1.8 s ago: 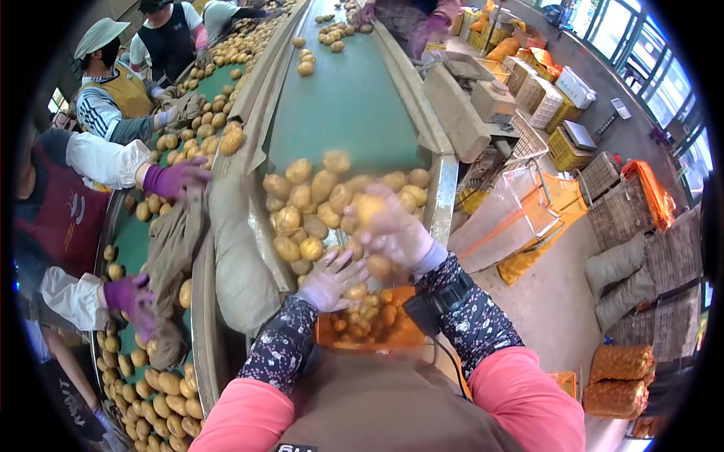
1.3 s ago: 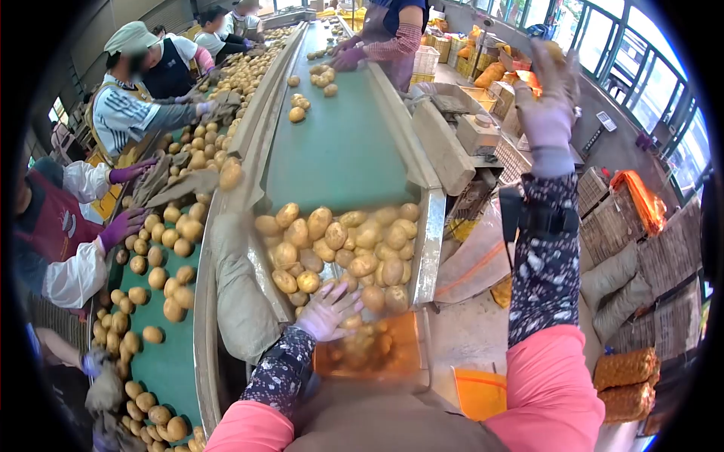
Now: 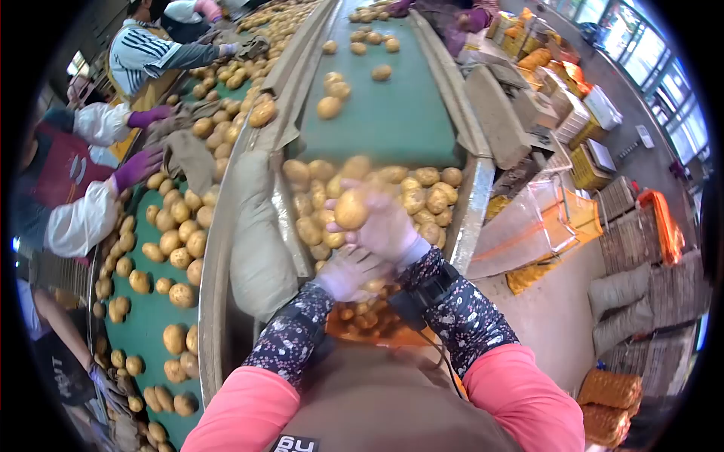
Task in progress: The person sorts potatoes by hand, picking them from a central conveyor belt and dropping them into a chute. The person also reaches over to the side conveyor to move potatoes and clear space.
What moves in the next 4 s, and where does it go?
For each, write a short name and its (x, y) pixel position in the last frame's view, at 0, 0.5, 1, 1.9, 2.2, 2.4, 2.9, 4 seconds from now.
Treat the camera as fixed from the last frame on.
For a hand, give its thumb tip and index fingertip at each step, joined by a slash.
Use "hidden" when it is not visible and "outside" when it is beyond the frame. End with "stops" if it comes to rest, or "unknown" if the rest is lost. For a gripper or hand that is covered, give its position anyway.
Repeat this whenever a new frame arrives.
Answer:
round yellow potato: (352, 209) (626, 54) hidden hidden hidden hidden hidden hidden
round golden potato: hidden hidden hidden (354, 198) (380, 206) (195, 232) hidden hidden
left hand: (374, 294)/(383, 269) (374, 296)/(388, 266) (372, 299)/(376, 274) (370, 295)/(379, 272) (372, 291)/(379, 259) (374, 289)/(377, 258) (372, 269)/(375, 242) (374, 289)/(381, 264)
right hand: (370, 196)/(344, 184) (608, 70)/(622, 48) (324, 223)/(321, 203) (371, 178)/(338, 183) (375, 197)/(365, 190) (309, 256)/(307, 209) (411, 221)/(415, 200) (376, 204)/(376, 175)

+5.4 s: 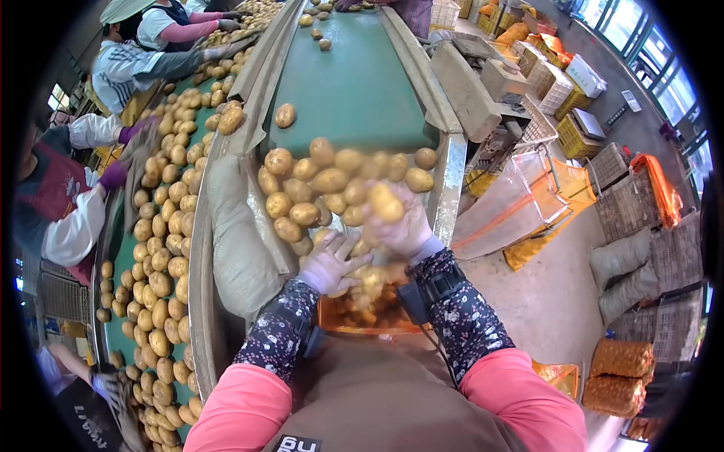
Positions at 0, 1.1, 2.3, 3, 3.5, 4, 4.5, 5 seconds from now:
small brown potato: hidden hidden hidden hidden hidden hidden (355, 207) (453, 166)
left hand: (358, 280)/(369, 253) (363, 277)/(371, 244) (344, 247)/(335, 221) (349, 258)/(346, 231) (343, 242)/(339, 215) (352, 274)/(360, 253) (355, 275)/(366, 252) (359, 276)/(373, 252)
right hand: (397, 187)/(374, 183) (403, 184)/(404, 168) (328, 202)/(322, 178) (353, 228)/(351, 204) (357, 217)/(358, 196) (353, 208)/(348, 187) (347, 221)/(348, 193) (450, 170)/(449, 139)

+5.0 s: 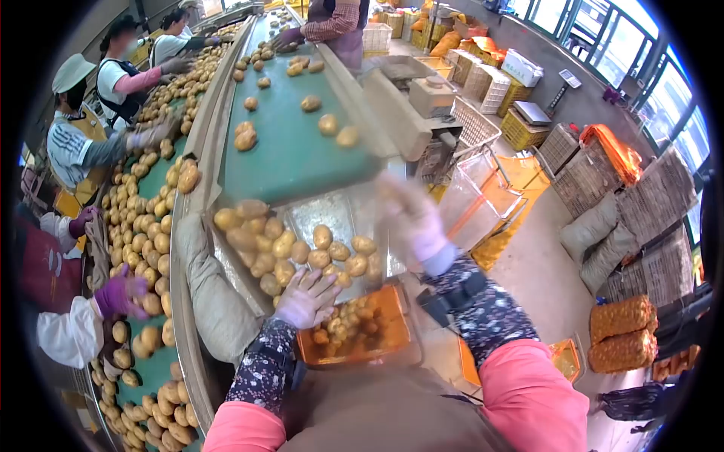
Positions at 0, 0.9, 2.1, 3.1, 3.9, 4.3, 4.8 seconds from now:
oval yellow potato: hidden hidden hidden (282, 101) (282, 101) (282, 101) (332, 209)
left hand: (331, 311)/(338, 287) (336, 308)/(340, 287) (332, 313)/(338, 288) (326, 313)/(327, 293) (326, 310)/(328, 292) (322, 302)/(321, 276) (320, 296)/(317, 271)
right hand: (389, 209)/(384, 179) (309, 255)/(301, 242) (338, 266)/(326, 239) (267, 237)/(262, 236) (295, 248)/(284, 227) (327, 229)/(329, 223) (336, 212)/(339, 189)

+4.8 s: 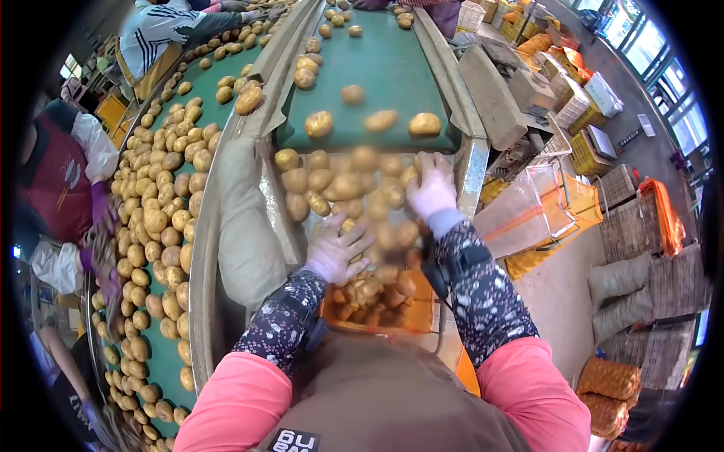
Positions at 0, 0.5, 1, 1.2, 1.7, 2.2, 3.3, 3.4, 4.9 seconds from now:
oval yellow potato: (412, 175) (406, 174) (403, 202) (363, 176) hidden hidden hidden hidden hidden
long yellow potato: hidden hidden hidden hidden (401, 159) (390, 187) hidden hidden hidden
left hand: (366, 262)/(371, 235) (366, 269)/(376, 246) (365, 255)/(369, 228) (366, 269)/(370, 246) (369, 271)/(377, 249) (360, 242)/(351, 209) (367, 278)/(379, 256) (367, 276)/(379, 251) (355, 247)/(361, 223)
right hand: (409, 180)/(419, 157) (409, 175)/(401, 152) (397, 197)/(395, 176) (357, 195)/(369, 165) (399, 167)/(407, 147) (398, 169)/(374, 168) (410, 179)/(413, 168) (404, 183)/(407, 169) (359, 187)/(358, 161)

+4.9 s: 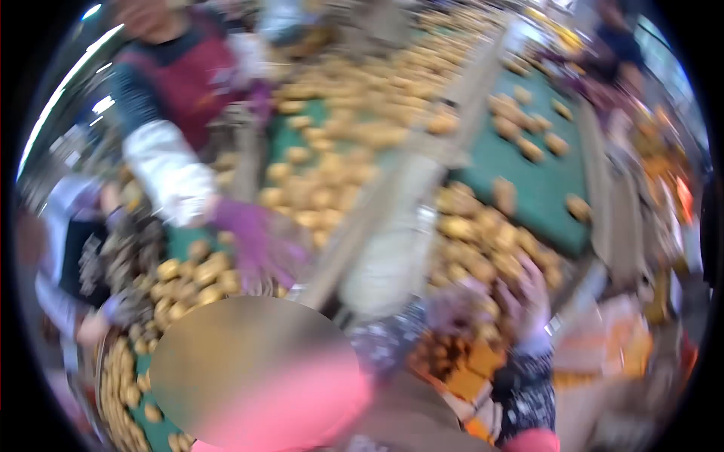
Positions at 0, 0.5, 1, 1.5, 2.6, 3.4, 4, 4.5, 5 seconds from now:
brown potato: hidden (525, 303) (639, 324) hidden hidden hidden hidden hidden hidden
large golden potato: hidden hidden hidden hidden hidden (536, 255) (545, 299) hidden hidden
left hand: (469, 333)/(486, 315) (470, 330)/(488, 303) (466, 335)/(490, 315) (471, 336)/(492, 308) (466, 342)/(493, 322) (463, 344)/(490, 324) (474, 335)/(495, 312) (479, 330)/(497, 302) (486, 315)/(503, 292)
right hand: (509, 286)/(520, 262) (505, 311)/(533, 281) (632, 335)/(653, 318) (558, 306)/(569, 273) (524, 262)/(530, 250) (530, 258)/(536, 240) (537, 307)/(547, 281) unknown

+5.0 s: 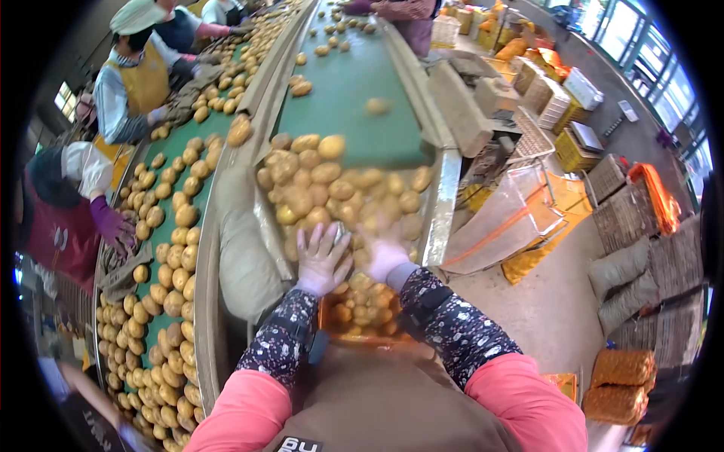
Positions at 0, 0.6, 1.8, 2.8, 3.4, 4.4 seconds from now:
left hand: (350, 259)/(347, 233) (351, 215)/(348, 187) (351, 208)/(333, 178) (363, 235)/(377, 217) (367, 233)/(383, 211) (366, 236)/(385, 215)
right hand: (363, 259)/(360, 222) (363, 205)/(356, 174) (390, 192)/(396, 180) (367, 197)/(366, 195) (409, 161)/(405, 161) (513, 221)/(519, 205)

